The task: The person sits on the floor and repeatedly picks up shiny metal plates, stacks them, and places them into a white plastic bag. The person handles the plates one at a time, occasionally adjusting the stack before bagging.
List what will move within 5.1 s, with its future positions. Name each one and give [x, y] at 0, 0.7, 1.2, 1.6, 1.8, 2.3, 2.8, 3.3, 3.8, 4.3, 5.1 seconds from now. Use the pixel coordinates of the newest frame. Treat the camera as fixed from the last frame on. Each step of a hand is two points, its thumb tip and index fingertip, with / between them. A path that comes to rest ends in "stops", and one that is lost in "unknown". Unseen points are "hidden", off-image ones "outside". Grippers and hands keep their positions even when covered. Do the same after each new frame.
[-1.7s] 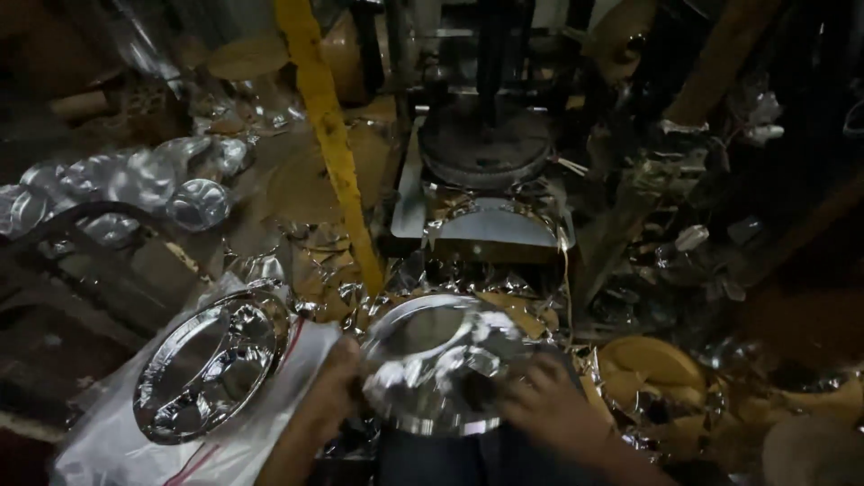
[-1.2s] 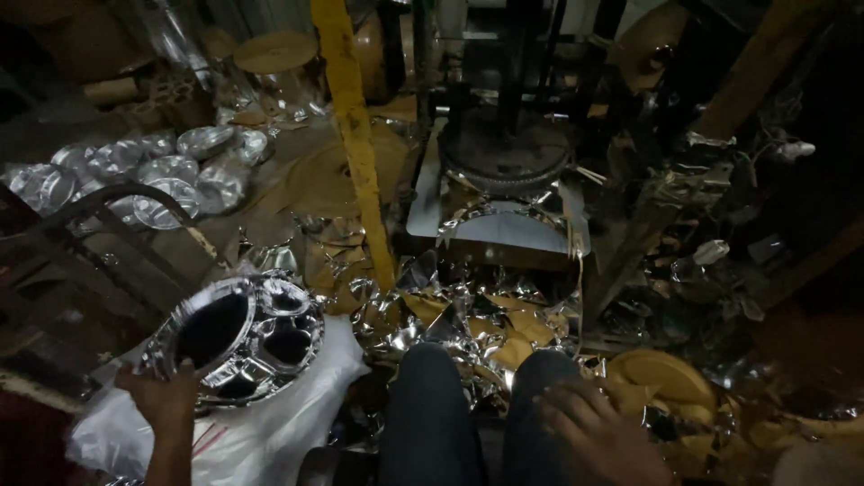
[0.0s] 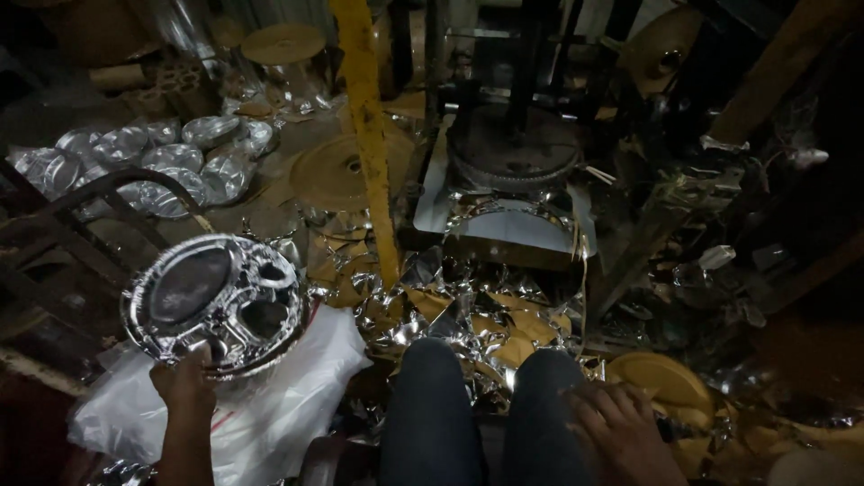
silver compartment plate: [216, 304] [489, 409] [491, 412] [488, 426] [488, 427] [468, 406] hidden hidden hidden hidden hidden
thin stack of silver plates: [220, 312] [490, 415] [491, 427] [489, 430] [488, 430] [465, 410] hidden hidden hidden hidden hidden
silver compartment plate: hidden hidden hidden [508, 193] [508, 193] [497, 263] [497, 386] [510, 392] [506, 410] [492, 412] [494, 411]
left hand: [203, 347]/[192, 341] [437, 402]/[421, 362] [431, 400]/[424, 363] [421, 422]/[429, 358] [420, 420]/[430, 363] [404, 383]/[418, 361] [437, 379]/[415, 338] [434, 377]/[428, 342] [441, 377]/[421, 363] outside/[579, 433] outside/[634, 441]
right hand: [572, 430]/[569, 395] [564, 424]/[575, 375] [553, 411]/[571, 363] [518, 345]/[532, 315] [504, 286]/[510, 250] [509, 328]/[501, 302] [505, 451]/[511, 413] [565, 396]/[574, 363] [554, 407]/[575, 356] [547, 413]/[562, 368] [540, 403]/[558, 374]

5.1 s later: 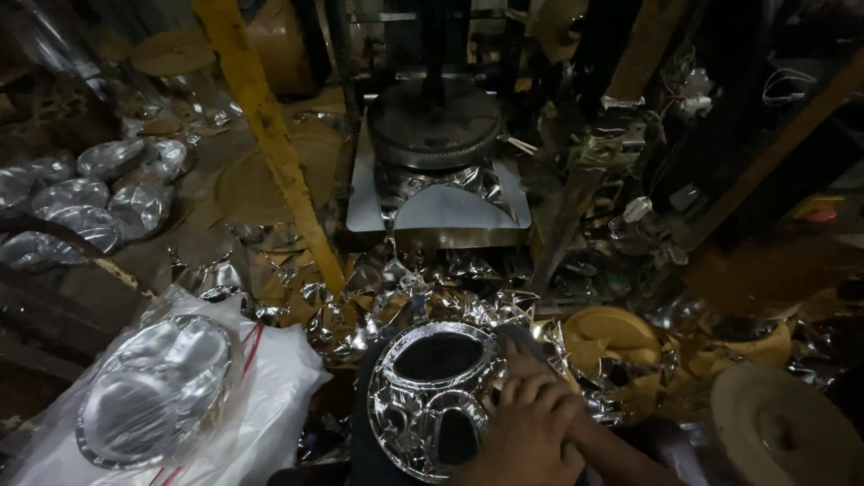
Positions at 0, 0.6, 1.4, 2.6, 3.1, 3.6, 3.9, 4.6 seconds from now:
silver compartment plate: hidden hidden [423, 173] [444, 379] [450, 393] [456, 380] [441, 388] [449, 402]
left hand: [570, 453]/[574, 396] [391, 389]/[365, 347] [391, 372]/[373, 341] [387, 368]/[382, 345] [396, 368]/[371, 350] [418, 392]/[407, 354] [410, 389]/[379, 341] [405, 387]/[373, 346]
right hand: [493, 378]/[507, 346] [500, 393]/[505, 358] [430, 239]/[426, 200] [500, 354]/[508, 336] [439, 383]/[448, 326] [390, 457]/[364, 434] [458, 390]/[462, 342] [484, 363]/[499, 335]

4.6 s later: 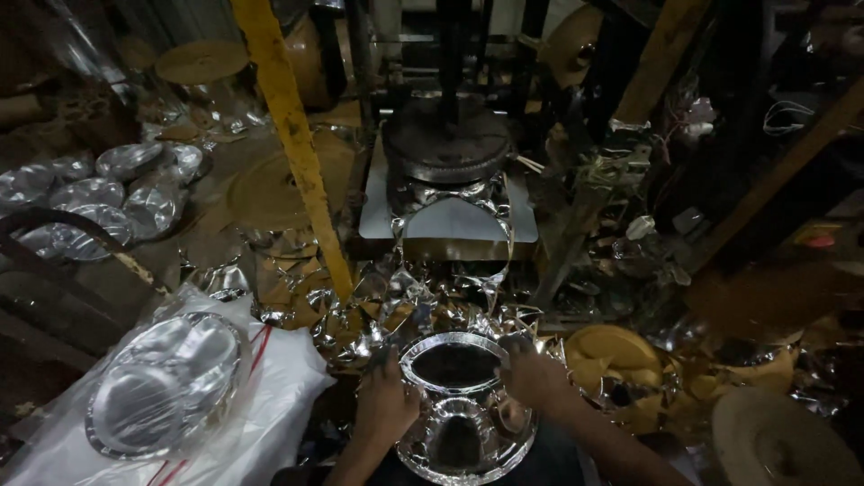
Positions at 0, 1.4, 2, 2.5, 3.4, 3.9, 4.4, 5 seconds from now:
silver compartment plate: hidden [453, 201] [460, 283] [467, 405] stops
left hand: [419, 390]/[389, 348] [417, 387]/[391, 345] [395, 358]/[388, 347] [404, 379]/[403, 365] [410, 359]/[399, 346] [410, 361]/[397, 351] stops
right hand: [497, 370]/[511, 343] [469, 269]/[469, 238] [461, 356]/[448, 328] unknown

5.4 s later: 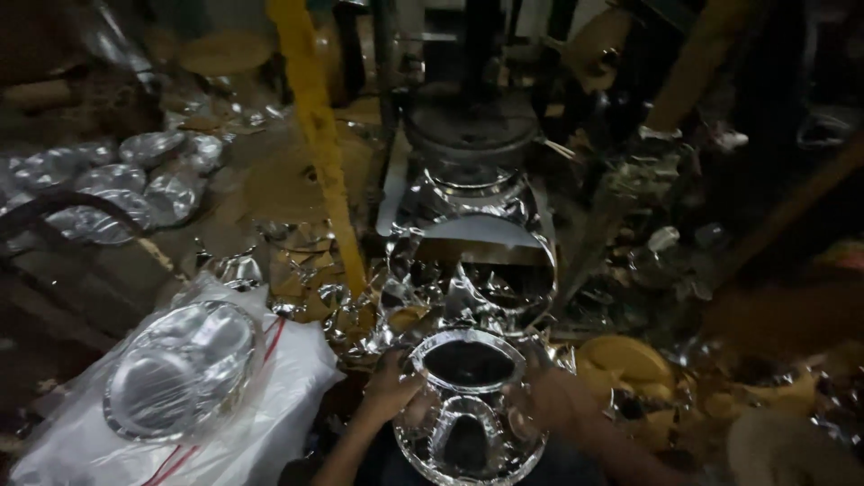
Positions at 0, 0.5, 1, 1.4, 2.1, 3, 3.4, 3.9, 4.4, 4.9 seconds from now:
silver compartment plate: hidden [464, 183] [470, 251] [479, 398] [468, 403] stops
left hand: [422, 372]/[405, 350] [422, 373]/[399, 347] [420, 367]/[400, 355] [408, 353]/[406, 361] [412, 381]/[397, 350] [423, 371]/[400, 349] stops
right hand: [509, 393]/[528, 351] [473, 248]/[482, 241] [474, 308]/[472, 301] [488, 454]/[481, 449] [509, 396]/[523, 344] [506, 410]/[527, 352] [507, 410]/[530, 353] [504, 409]/[528, 353] [506, 412]/[529, 356] [502, 380]/[526, 326]

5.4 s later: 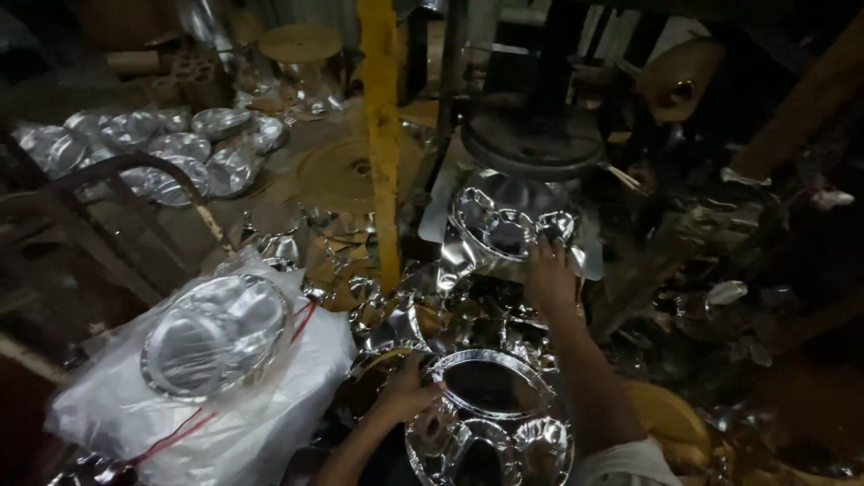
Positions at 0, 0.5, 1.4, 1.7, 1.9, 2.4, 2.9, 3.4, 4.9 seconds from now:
silver compartment plate: [489, 425] [482, 449] hidden hidden hidden hidden hidden hidden hidden
silver compartment plate: [512, 227] [487, 368] [491, 424] [485, 425] [482, 423] [483, 424] [485, 423] [485, 425] [491, 414]
left hand: [444, 385]/[422, 352] [434, 378]/[432, 353] [439, 376]/[432, 361] [439, 375]/[432, 364] [439, 375]/[432, 364] [441, 376]/[425, 356] [442, 377]/[428, 359] [443, 376]/[426, 359] [441, 375]/[433, 366]
right hand: [535, 275]/[532, 243] [517, 434]/[495, 404] [561, 415]/[567, 383] [553, 431]/[569, 390] [555, 431]/[564, 412] [553, 429]/[562, 384] [548, 428]/[565, 383] [551, 424]/[564, 382] [512, 295]/[506, 281]

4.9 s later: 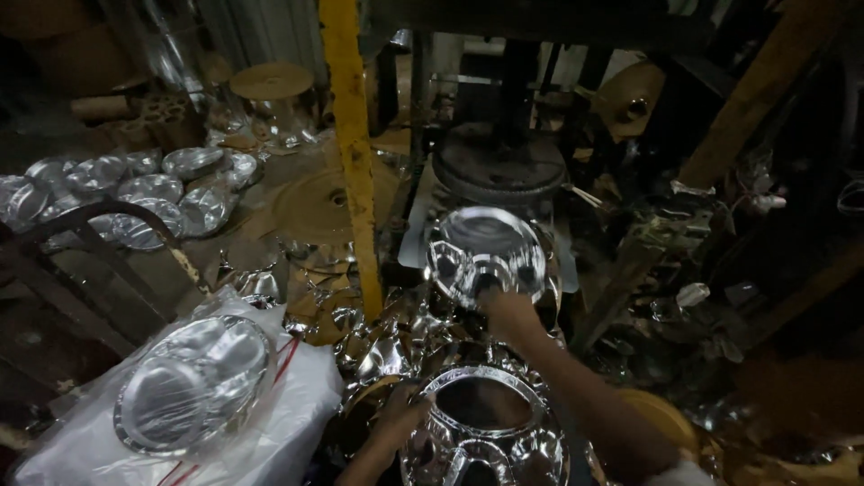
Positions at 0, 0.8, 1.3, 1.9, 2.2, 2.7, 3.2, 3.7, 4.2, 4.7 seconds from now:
silver compartment plate: [486, 261] [481, 438] [477, 441] [478, 443] [477, 442] [479, 445] [478, 444] [479, 443] [483, 432] [486, 441]
silver compartment plate: hidden hidden hidden hidden hidden hidden hidden hidden [489, 215] [495, 287]
left hand: [431, 403]/[422, 395] [428, 394]/[429, 392] [427, 392]/[427, 389] [427, 392]/[425, 389] [428, 394]/[424, 389] [431, 394]/[421, 388] [431, 397]/[422, 390] [429, 396]/[423, 388] [427, 395]/[421, 385] [427, 384]/[420, 380]
right hand: [496, 316]/[489, 303] outside [514, 443]/[547, 385] [514, 442]/[547, 385] [515, 446]/[546, 384] [514, 449]/[550, 388] [513, 449]/[549, 388] [510, 408]/[542, 351] [486, 272]/[490, 246] [489, 359]/[490, 337]

